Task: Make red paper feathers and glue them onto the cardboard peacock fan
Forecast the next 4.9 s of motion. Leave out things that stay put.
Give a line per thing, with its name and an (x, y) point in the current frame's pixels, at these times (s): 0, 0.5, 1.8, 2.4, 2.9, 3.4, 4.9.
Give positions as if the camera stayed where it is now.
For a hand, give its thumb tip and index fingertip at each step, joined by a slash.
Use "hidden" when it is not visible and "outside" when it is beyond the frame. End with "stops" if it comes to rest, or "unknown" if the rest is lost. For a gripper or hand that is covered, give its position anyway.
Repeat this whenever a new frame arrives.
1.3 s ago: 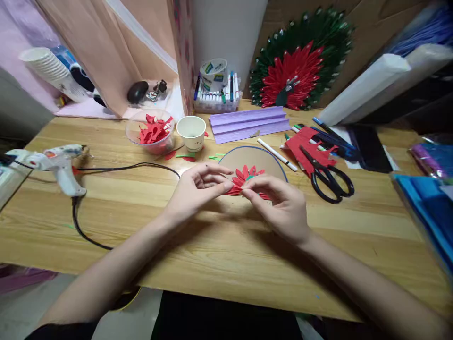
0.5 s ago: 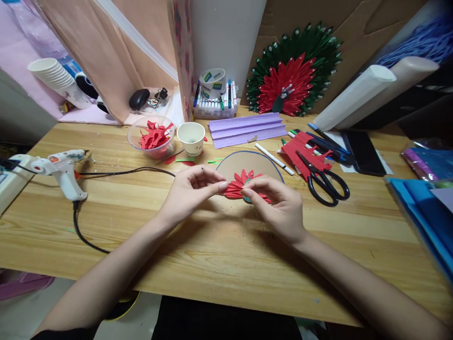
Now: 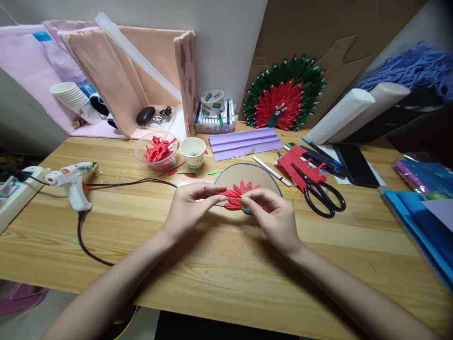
left hand: (227, 198)/(227, 190) (226, 197)/(226, 193) (227, 201)/(230, 199) (228, 207)/(240, 198) (226, 205)/(236, 201) (227, 207)/(237, 202) (235, 206)/(234, 200)
right hand: (243, 199)/(243, 200) (244, 200)/(243, 201) (245, 203)/(244, 203) (242, 205)/(242, 206) (243, 205)/(241, 203) (243, 209)/(238, 202) (245, 204)/(240, 205)

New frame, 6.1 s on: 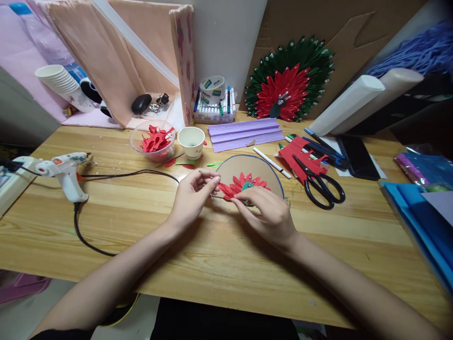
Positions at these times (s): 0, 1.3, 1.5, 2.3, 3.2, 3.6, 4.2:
left hand: (222, 178)/(219, 177) (223, 194)/(224, 182) (221, 190)/(221, 179) (229, 187)/(231, 191) (232, 196)/(235, 188) (230, 195)/(237, 191) (230, 198)/(236, 194)
right hand: (238, 201)/(235, 202) (237, 199)/(234, 200) (237, 196)/(235, 197) (242, 184)/(240, 194) (240, 191)/(237, 192) (238, 190)/(237, 191) (242, 197)/(240, 194)

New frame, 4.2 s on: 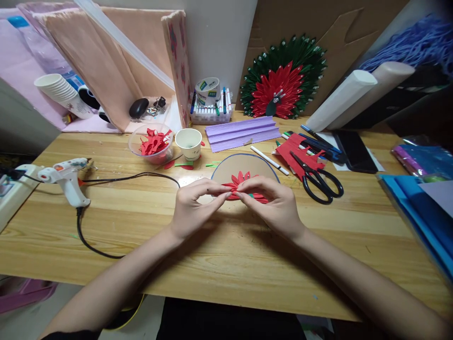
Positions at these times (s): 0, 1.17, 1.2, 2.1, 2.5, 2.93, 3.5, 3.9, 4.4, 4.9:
folded red paper feather: (232, 190) (235, 190) (235, 190) (235, 190) (233, 190) (228, 193) (228, 193) (226, 191) (227, 191) (224, 195)
left hand: (228, 197)/(234, 193) (228, 197)/(234, 193) (228, 198)/(234, 193) (229, 198)/(234, 193) (228, 191)/(226, 182) (222, 181)/(218, 177) (226, 186)/(221, 182) (218, 181)/(214, 175) (222, 183)/(219, 178) (235, 200)/(234, 192)
right hand: (240, 195)/(238, 193) (247, 195)/(241, 194) (247, 195)/(241, 194) (245, 193)/(242, 193) (245, 193)/(246, 193) (243, 198)/(244, 198) (241, 201)/(242, 204) (242, 198)/(245, 201) (242, 195)/(246, 200) (239, 199)/(243, 203)

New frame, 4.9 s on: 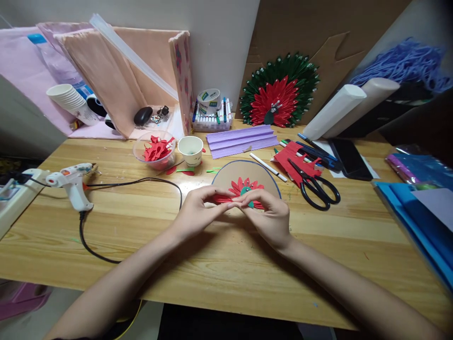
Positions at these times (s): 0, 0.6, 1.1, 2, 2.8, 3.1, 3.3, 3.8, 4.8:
left hand: (235, 204)/(235, 197) (227, 197)/(224, 194) (223, 198)/(225, 193) (214, 196)/(213, 193) (216, 194)/(219, 195) (216, 187)/(215, 188) (212, 188)/(207, 193) (216, 196)/(213, 196) (219, 196)/(214, 192)
right hand: (239, 204)/(243, 208) (250, 206)/(250, 202) (257, 207)/(257, 203) (257, 209)/(256, 203) (255, 210)/(255, 206) (255, 210)/(250, 206) (246, 211)/(238, 201) (248, 209)/(239, 198) (252, 208)/(242, 198)

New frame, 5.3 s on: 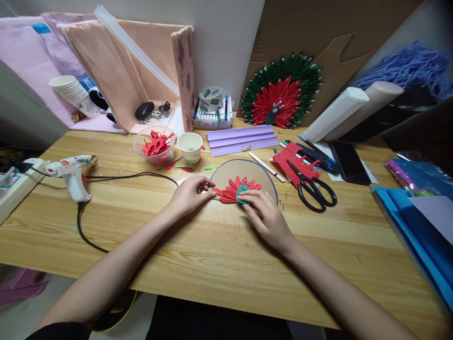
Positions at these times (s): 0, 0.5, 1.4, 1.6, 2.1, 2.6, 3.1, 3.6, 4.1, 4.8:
folded red paper feather: (218, 192) (219, 193) (224, 194) (226, 195) (222, 199) (222, 201) (223, 202) (227, 198) stops
left hand: (217, 193)/(214, 187) (217, 193)/(213, 191) (223, 195)/(217, 193) (223, 194)/(220, 194) (231, 201)/(229, 202) (231, 203)/(230, 203) (233, 204)/(231, 203) (229, 197)/(227, 198) (229, 198)/(224, 190) (231, 202)/(223, 187)
right hand: (246, 206)/(237, 199) (246, 207)/(237, 201) (236, 197)/(232, 194) (236, 198)/(232, 197) (233, 205)/(228, 203) (235, 209)/(229, 207) (234, 207)/(232, 208) (237, 204)/(230, 201) (237, 202)/(235, 203) (238, 202)/(235, 203)

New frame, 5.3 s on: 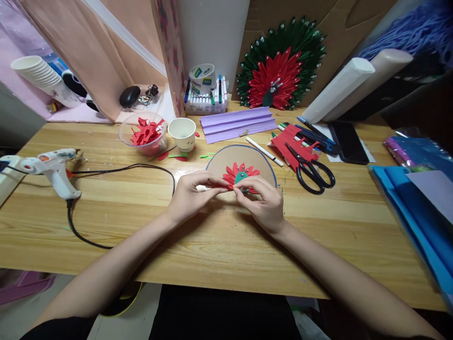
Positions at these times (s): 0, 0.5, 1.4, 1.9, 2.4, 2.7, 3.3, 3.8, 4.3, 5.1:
folded red paper feather: (228, 186) (228, 186) (227, 184) (226, 184) (225, 183) (227, 180) (220, 186) (219, 187) (223, 186) (170, 169)
left hand: (227, 189)/(229, 188) (225, 188)/(229, 188) (221, 186)/(217, 185) (221, 177)/(218, 175) (216, 172)/(215, 169) (223, 174)/(225, 182) (232, 193)/(228, 186) (231, 193)/(227, 187) (233, 196)/(228, 181) (75, 195)/(62, 194)
right hand: (237, 189)/(234, 190) (238, 190)/(235, 190) (240, 189)/(238, 189) (239, 189)/(236, 190) (239, 190)/(237, 191) (241, 185)/(238, 186) (234, 190)/(232, 192) (236, 193)/(231, 190) (238, 191)/(233, 191) (181, 171)/(181, 175)

